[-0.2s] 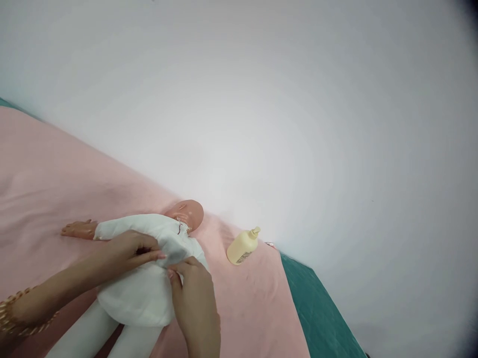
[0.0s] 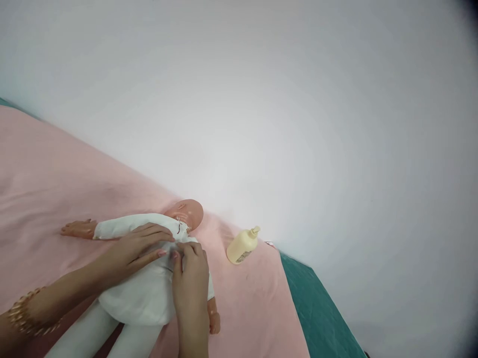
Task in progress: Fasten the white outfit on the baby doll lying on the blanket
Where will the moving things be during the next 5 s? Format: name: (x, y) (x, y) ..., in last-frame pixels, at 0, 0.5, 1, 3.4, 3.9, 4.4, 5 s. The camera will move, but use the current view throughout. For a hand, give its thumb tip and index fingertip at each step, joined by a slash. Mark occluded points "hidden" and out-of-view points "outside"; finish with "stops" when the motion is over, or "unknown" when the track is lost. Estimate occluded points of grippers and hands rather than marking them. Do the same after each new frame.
left hand: (165, 247)/(169, 249) (166, 247)/(171, 246) (169, 250)/(172, 243) (114, 324)/(142, 311) unknown
right hand: (180, 256)/(172, 247) (176, 249)/(166, 247) (175, 248)/(168, 244) (158, 294)/(139, 296) (165, 281)/(148, 280) (167, 278)/(150, 278) (173, 250)/(167, 247)

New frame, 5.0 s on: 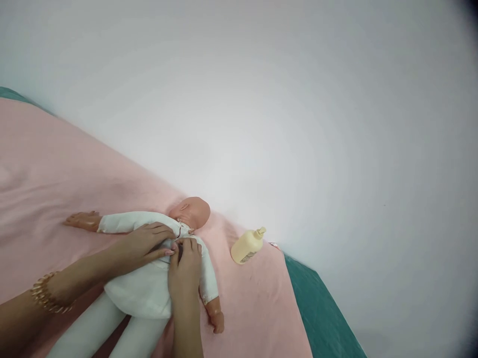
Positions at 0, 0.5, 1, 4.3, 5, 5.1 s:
left hand: (170, 247)/(176, 240) (174, 246)/(178, 234) (174, 245)/(179, 231) (152, 273)/(149, 278) (172, 251)/(176, 249) (171, 251)/(175, 250)
right hand: (179, 248)/(173, 244) (179, 245)/(178, 237) (178, 244)/(179, 232) (174, 275)/(157, 275) (179, 253)/(171, 244) (178, 254)/(170, 245)

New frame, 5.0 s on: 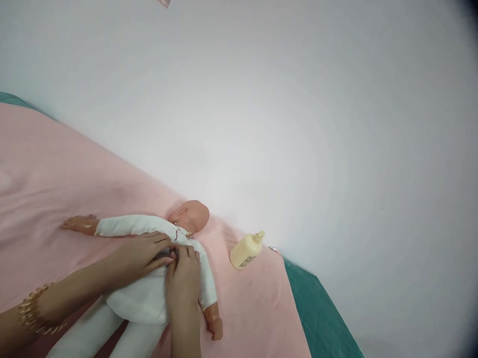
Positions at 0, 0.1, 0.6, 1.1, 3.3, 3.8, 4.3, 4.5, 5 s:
left hand: (170, 255)/(174, 253) (169, 256)/(173, 254) (172, 250)/(175, 242) (171, 248)/(177, 236) unknown
right hand: (177, 257)/(169, 248) (176, 258)/(168, 249) (176, 254)/(171, 244) (178, 250)/(177, 237) (167, 285)/(151, 293) (169, 281)/(154, 285) (169, 276)/(156, 282) (180, 257)/(168, 264) (177, 254)/(171, 250)

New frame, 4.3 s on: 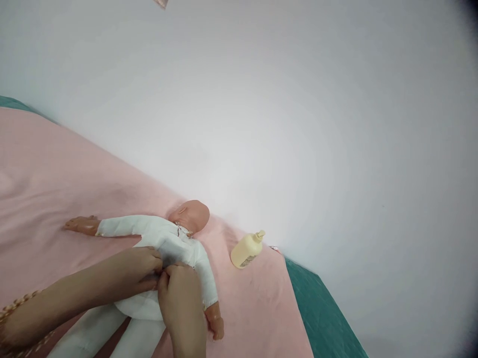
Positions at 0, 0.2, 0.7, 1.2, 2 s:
right hand: (170, 276)/(157, 282) (181, 257)/(169, 264) (178, 254)/(172, 250) (178, 253)/(172, 242) (178, 252)/(173, 240)

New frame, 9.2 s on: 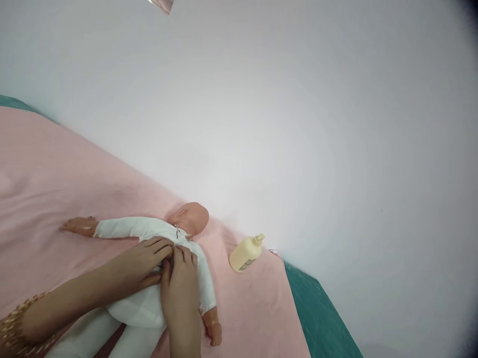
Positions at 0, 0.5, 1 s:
left hand: (161, 269)/(174, 262) (166, 262)/(179, 246) (165, 262)/(178, 242)
right hand: (170, 262)/(164, 248) (173, 255)/(173, 240) (172, 254)/(174, 241)

